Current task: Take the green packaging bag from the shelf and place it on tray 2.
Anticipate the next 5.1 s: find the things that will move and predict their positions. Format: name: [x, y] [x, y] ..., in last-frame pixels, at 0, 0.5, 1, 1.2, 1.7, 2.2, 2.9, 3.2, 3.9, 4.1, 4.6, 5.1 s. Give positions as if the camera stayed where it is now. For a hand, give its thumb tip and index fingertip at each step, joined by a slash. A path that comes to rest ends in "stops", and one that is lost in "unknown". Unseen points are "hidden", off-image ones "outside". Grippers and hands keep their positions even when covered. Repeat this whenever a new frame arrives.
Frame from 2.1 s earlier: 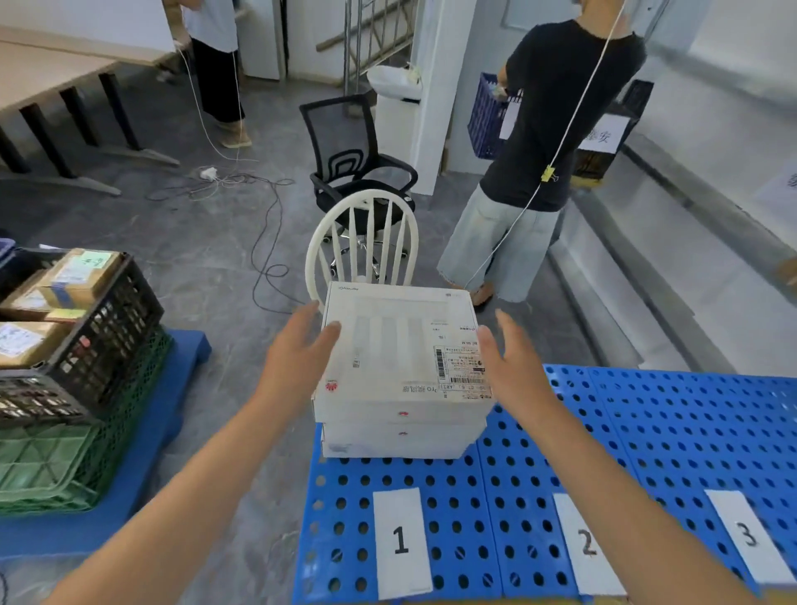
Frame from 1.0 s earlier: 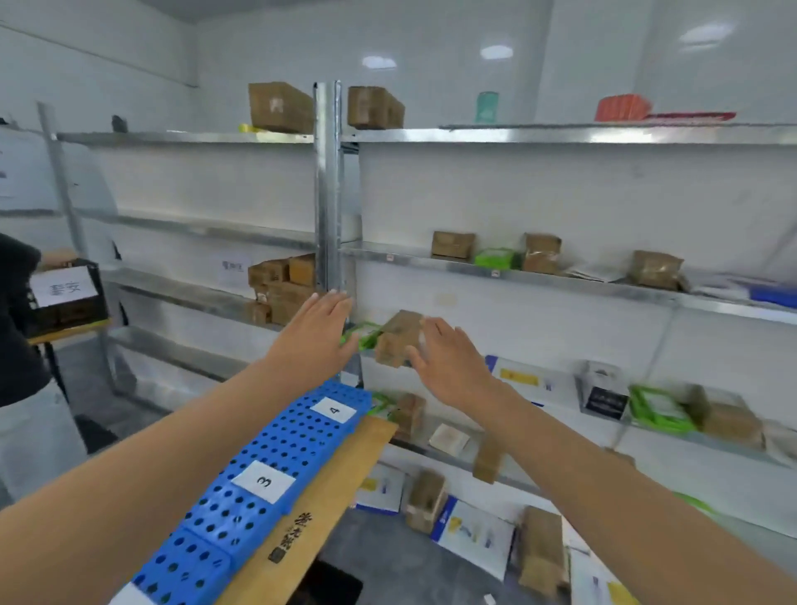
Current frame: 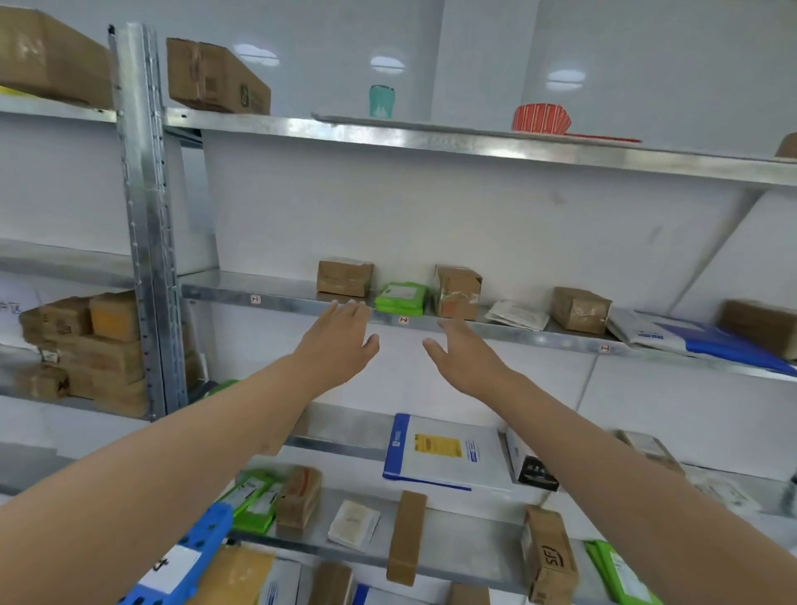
green packaging bag: [401, 298] [401, 298] [401, 298] [400, 300] [400, 297] [380, 250] [212, 341] [136, 413] outside hidden hidden hidden
left hand: [375, 331]/[368, 307] [372, 306]/[367, 291] [388, 286]/[382, 291] [390, 287]/[389, 291] [388, 292]/[398, 289] [363, 252]/[368, 230] [208, 360]/[170, 333] [131, 444]/[63, 419] unknown
right hand: [425, 340]/[441, 326] [404, 311]/[412, 304] [405, 282]/[417, 292] [406, 293]/[410, 301] [403, 294]/[407, 288] [382, 255]/[400, 235] [234, 349]/[252, 310] [165, 424]/[181, 374] outside unknown

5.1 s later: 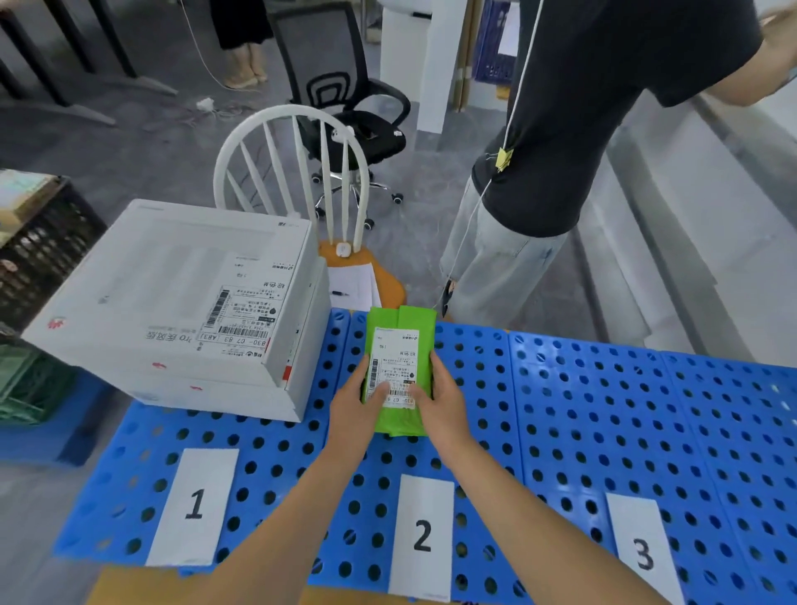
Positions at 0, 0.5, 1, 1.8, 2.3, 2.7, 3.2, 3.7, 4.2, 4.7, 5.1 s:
left hand: [386, 384]/[374, 352] [456, 362]/[455, 332] outside outside outside outside outside outside outside outside outside
right hand: [414, 389]/[430, 353] [497, 365]/[510, 340] outside outside outside outside outside outside outside outside outside

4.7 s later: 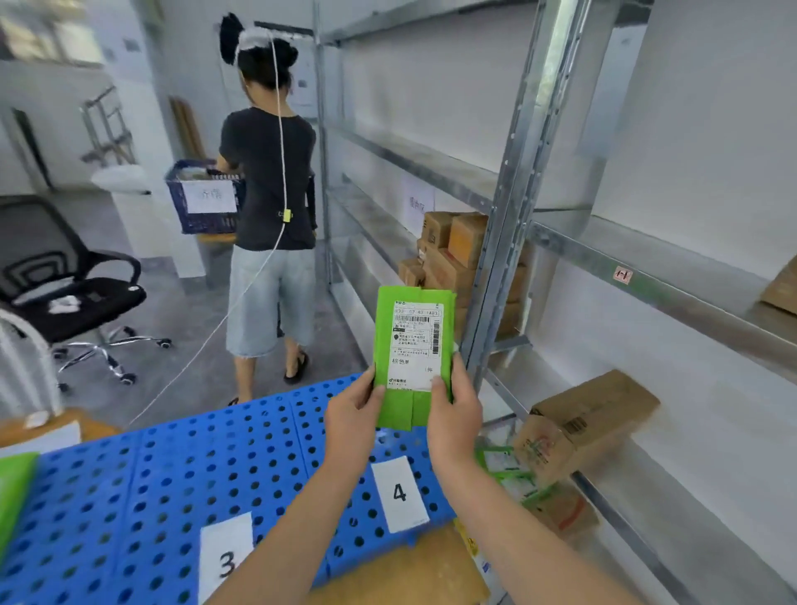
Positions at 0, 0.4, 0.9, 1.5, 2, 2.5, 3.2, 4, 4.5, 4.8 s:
green packaging bag: [413, 355] [259, 402] [95, 422] [48, 466] [59, 486] stops
left hand: [382, 389]/[377, 364] [220, 462]/[208, 427] [44, 485]/[34, 454] outside [8, 519]/[8, 509] [26, 455]/[37, 447] [311, 427]/[323, 371] unknown
right hand: [442, 377]/[456, 348] [293, 426]/[296, 387] [131, 438]/[140, 398] [70, 472]/[93, 443] [83, 491]/[104, 468] [92, 436]/[114, 428] [373, 458]/[418, 425] unknown

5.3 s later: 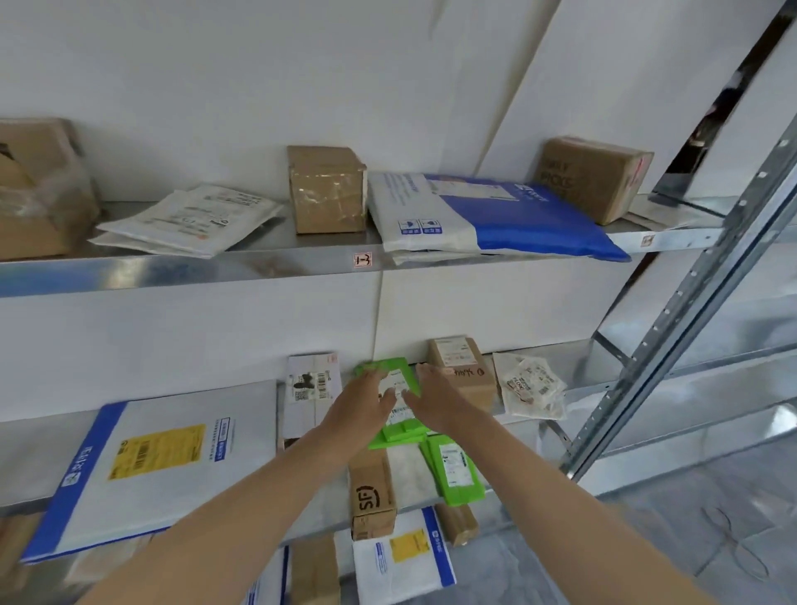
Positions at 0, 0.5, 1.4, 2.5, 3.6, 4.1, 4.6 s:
green packaging bag: [396, 399] [397, 394] [393, 402] outside hidden hidden hidden
left hand: [391, 387]/[386, 368] [387, 405]/[382, 409] [386, 412]/[385, 404] unknown
right hand: [407, 390]/[420, 370] [411, 394]/[417, 384] [392, 409]/[404, 399] outside unknown

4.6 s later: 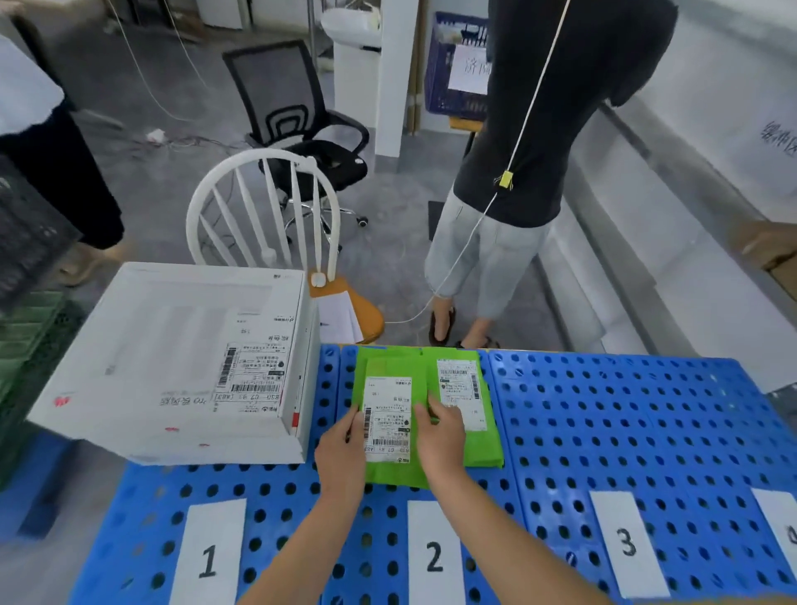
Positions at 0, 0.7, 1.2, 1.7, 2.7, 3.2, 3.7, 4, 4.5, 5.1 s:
left hand: [363, 414]/[360, 401] [402, 381]/[394, 352] outside unknown
right hand: [416, 402]/[428, 394] [450, 391]/[458, 367] outside unknown

